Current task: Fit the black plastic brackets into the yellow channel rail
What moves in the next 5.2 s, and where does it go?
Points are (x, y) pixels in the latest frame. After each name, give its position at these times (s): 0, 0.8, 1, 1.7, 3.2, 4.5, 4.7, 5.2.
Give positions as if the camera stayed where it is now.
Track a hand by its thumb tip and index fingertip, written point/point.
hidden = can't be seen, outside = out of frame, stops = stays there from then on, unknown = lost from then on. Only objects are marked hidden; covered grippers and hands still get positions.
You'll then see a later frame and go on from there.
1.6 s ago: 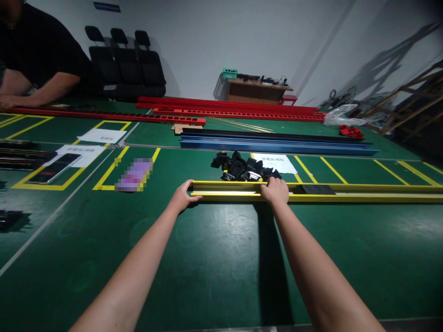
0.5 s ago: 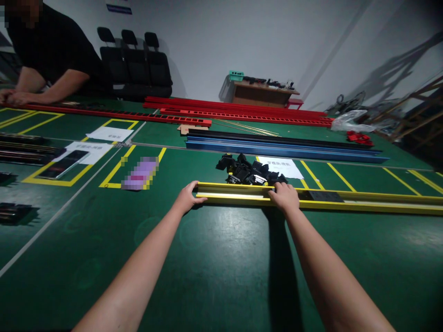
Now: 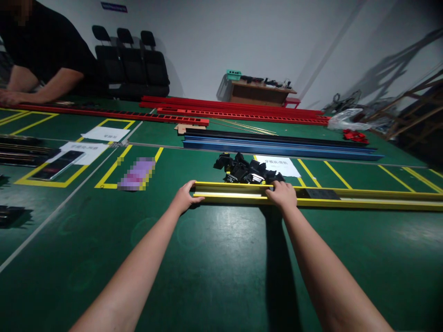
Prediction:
black plastic bracket: (271, 189) (272, 189) (272, 188) (277, 190) (282, 191) stops
right hand: (267, 190)/(273, 186) (271, 189)/(273, 186) (271, 189)/(273, 185) (271, 191)/(279, 188) (276, 189)/(278, 184) (279, 189)/(284, 185) (278, 189)/(287, 183) (277, 191)/(284, 187)

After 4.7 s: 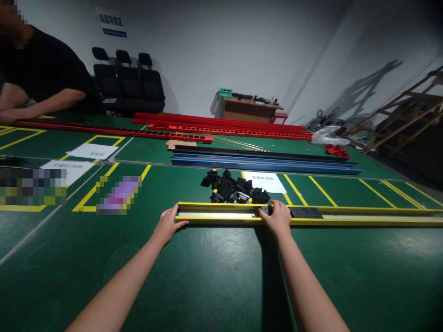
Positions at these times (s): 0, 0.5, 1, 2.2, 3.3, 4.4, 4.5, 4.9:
black plastic bracket: (268, 210) (265, 211) (262, 213) (267, 212) (277, 212) (280, 218) stops
black plastic bracket: hidden hidden hidden hidden hidden (258, 195) (257, 195) (234, 191)
left hand: (186, 220)/(181, 203) (187, 221)/(182, 204) (187, 221)/(180, 204) (187, 221)/(181, 205) (187, 221)/(180, 204) (186, 222)/(180, 203) (186, 222)/(179, 202) (177, 203)/(179, 196)
right hand: (262, 208)/(270, 201) (262, 210)/(269, 205) (260, 210)/(271, 201) (264, 210)/(276, 200) (276, 210)/(281, 199) (259, 201)/(258, 196) (258, 202)/(257, 197) (226, 191)/(230, 190)

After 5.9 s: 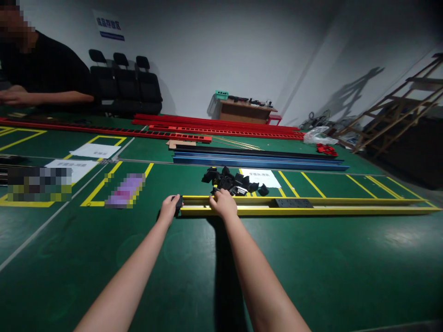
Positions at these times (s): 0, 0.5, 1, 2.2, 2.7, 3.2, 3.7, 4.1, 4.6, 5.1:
black plastic bracket: (179, 205) (177, 203) (178, 204) (177, 203) (183, 202) (184, 202) stops
left hand: (180, 195)/(181, 198) (183, 199)/(181, 199) (184, 199)/(180, 199) (181, 198)/(177, 193) (177, 196)/(179, 189) unknown
right hand: (211, 196)/(215, 198) (210, 198)/(215, 200) (210, 198)/(215, 199) (213, 198)/(218, 195) (213, 197)/(218, 195) (213, 197)/(218, 195) (211, 197)/(215, 196) (210, 198)/(215, 198) (179, 204)/(194, 198) (180, 202)/(193, 197)

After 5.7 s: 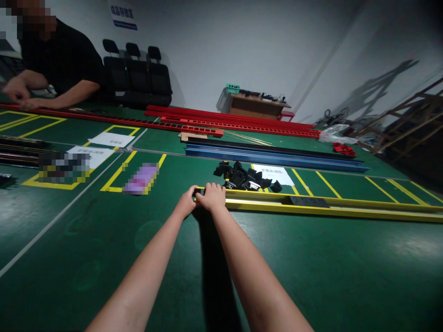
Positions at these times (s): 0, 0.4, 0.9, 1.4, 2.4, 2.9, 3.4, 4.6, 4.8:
black plastic bracket: (200, 192) (205, 192) (205, 192) (206, 193) (209, 193) (212, 193) stops
right hand: (198, 192)/(207, 189) (199, 194)/(212, 191) (199, 194)/(210, 191) (201, 194)/(211, 191) (206, 194)/(214, 190) (206, 196)/(216, 191) (210, 193)/(216, 191) stops

